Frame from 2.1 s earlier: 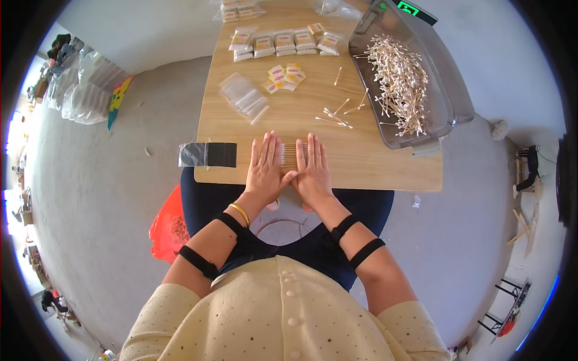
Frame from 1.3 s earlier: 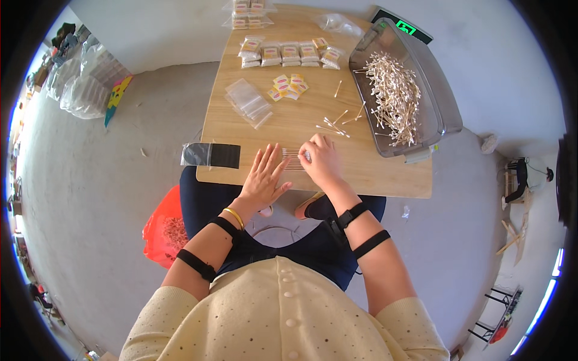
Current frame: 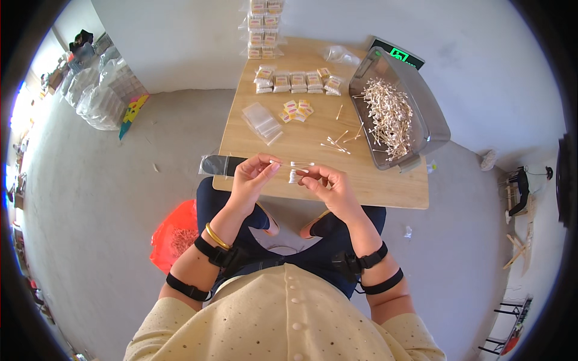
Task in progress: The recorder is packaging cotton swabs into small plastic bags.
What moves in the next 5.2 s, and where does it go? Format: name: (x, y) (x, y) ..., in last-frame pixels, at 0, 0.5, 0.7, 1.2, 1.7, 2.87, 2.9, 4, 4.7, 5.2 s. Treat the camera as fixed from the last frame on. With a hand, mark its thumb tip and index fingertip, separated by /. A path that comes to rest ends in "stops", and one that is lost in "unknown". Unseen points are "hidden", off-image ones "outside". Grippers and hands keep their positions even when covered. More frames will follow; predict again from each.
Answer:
single cotton swab: (284, 164) (299, 176) (300, 180) (299, 196) (279, 219) hidden hidden hidden hidden hidden
left hand: (277, 164)/(280, 163) (287, 181)/(289, 175) (286, 184)/(286, 180) (282, 205)/(282, 207) (275, 232)/(276, 228) (218, 212)/(217, 206) (226, 211)/(225, 204) (275, 196)/(267, 183) stops
right hand: (303, 180)/(298, 174) (313, 180)/(309, 179) (314, 183)/(310, 181) (317, 191)/(304, 189) (293, 208)/(277, 211) (329, 187)/(331, 184) (328, 188)/(330, 184) (304, 191)/(300, 180) (306, 183)/(302, 174) (309, 175)/(305, 169)

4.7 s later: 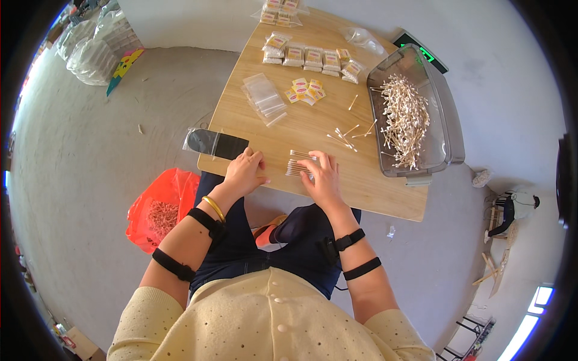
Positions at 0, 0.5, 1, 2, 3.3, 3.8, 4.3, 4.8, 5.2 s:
left hand: (267, 182)/(260, 167) (267, 183)/(260, 168) (266, 181)/(260, 167) (279, 183)/(277, 160) (173, 202)/(173, 190) (245, 222)/(247, 223) (264, 236)/(261, 232) (236, 224)/(233, 227) (251, 238)/(252, 242)
right hand: (303, 174)/(301, 164) (308, 166)/(304, 158) (310, 164)/(305, 156) (306, 181)/(314, 161) (325, 181)/(336, 164) (309, 158)/(309, 147) (329, 166)/(331, 154) (341, 155)/(342, 143) (347, 159)/(356, 146)

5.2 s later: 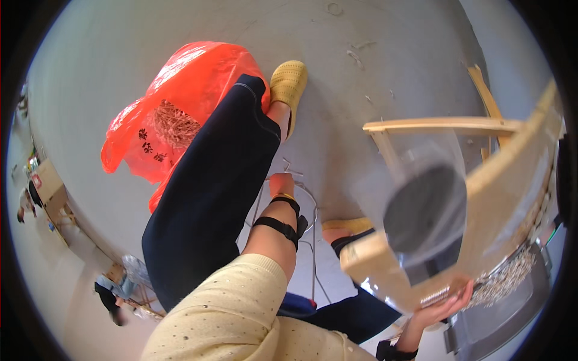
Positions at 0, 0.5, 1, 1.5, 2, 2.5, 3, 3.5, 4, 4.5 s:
single cotton swab: (294, 172) (294, 172) (294, 172) (301, 166) (336, 151) hidden hidden hidden hidden hidden
left hand: (289, 177)/(286, 178) (294, 173)/(290, 171) (296, 176)/(290, 177) (302, 167)/(300, 171) (323, 141)/(321, 143) outside outside outside outside outside
right hand: (457, 299)/(471, 283) (458, 305)/(473, 293) (460, 303)/(472, 295) (454, 301)/(470, 292) (457, 289)/(470, 276) (466, 285)/(471, 283) unknown

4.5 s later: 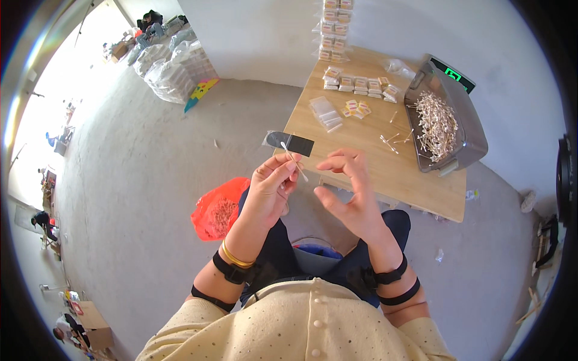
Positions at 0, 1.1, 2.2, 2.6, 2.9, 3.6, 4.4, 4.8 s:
left hand: (290, 163)/(296, 158) (268, 170)/(268, 164) (342, 180)/(343, 153) stops
right hand: (316, 190)/(322, 172) (376, 189)/(375, 186) (351, 181)/(352, 173) (352, 182)/(352, 173) (354, 179)/(354, 170) (355, 175)/(356, 167) (358, 169)/(358, 161) (358, 172)/(358, 161)

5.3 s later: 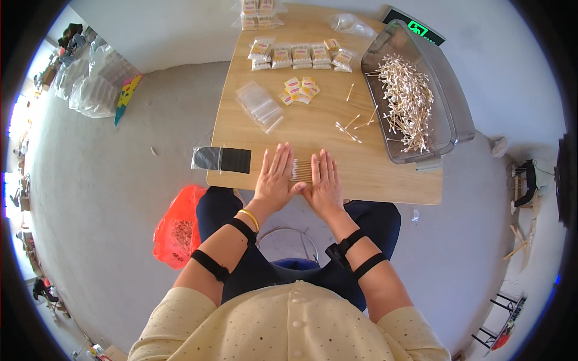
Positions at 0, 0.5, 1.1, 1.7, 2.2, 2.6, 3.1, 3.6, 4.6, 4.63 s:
row of cotton swabs: (303, 171) (302, 171) hidden hidden (292, 170) (295, 167) (244, 158) (238, 156) (225, 158) (225, 158)
yellow paper label: hidden hidden (299, 102) (297, 115) (287, 162) (295, 162) (242, 154) (233, 152) (221, 154) (220, 154)
left hand: (307, 185)/(290, 150) (300, 150)/(283, 125) (307, 89)/(303, 80) (291, 111)/(289, 110) (286, 162)/(279, 160) (262, 157)/(252, 156) (224, 161)/(216, 157) (221, 160)/(217, 161) (217, 162)/(206, 142) (218, 162)/(207, 141)

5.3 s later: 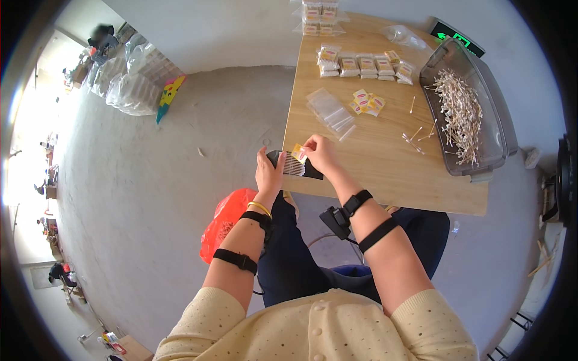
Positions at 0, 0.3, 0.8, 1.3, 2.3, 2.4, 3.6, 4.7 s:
yellow paper label: (299, 153) (299, 164) (296, 164) (292, 163) (285, 163) stops
small bunch of cotton swabs: (413, 143) (413, 143) (413, 143) (413, 143) (413, 143) (413, 143) (389, 162) (389, 161)
single cotton swab: (415, 134) (415, 134) (415, 134) (415, 134) (415, 134) (415, 134) (414, 133) (391, 155)
single cotton swab: (425, 137) (425, 137) (425, 137) (425, 137) (425, 137) (425, 137) (425, 137) (407, 129)
left hand: (283, 153)/(264, 147) (284, 152)/(263, 148) (285, 152)/(264, 147) (273, 148)/(273, 162) (251, 153)/(245, 149) (253, 154)/(249, 150) (382, 179)/(386, 153) (381, 179)/(383, 151)
right hand: (301, 149)/(305, 147) (301, 158)/(306, 155) (292, 156)/(297, 150) (293, 185)/(311, 150) (333, 174)/(347, 151) (352, 172)/(365, 152) (402, 148)/(404, 147) (415, 135)/(414, 134)

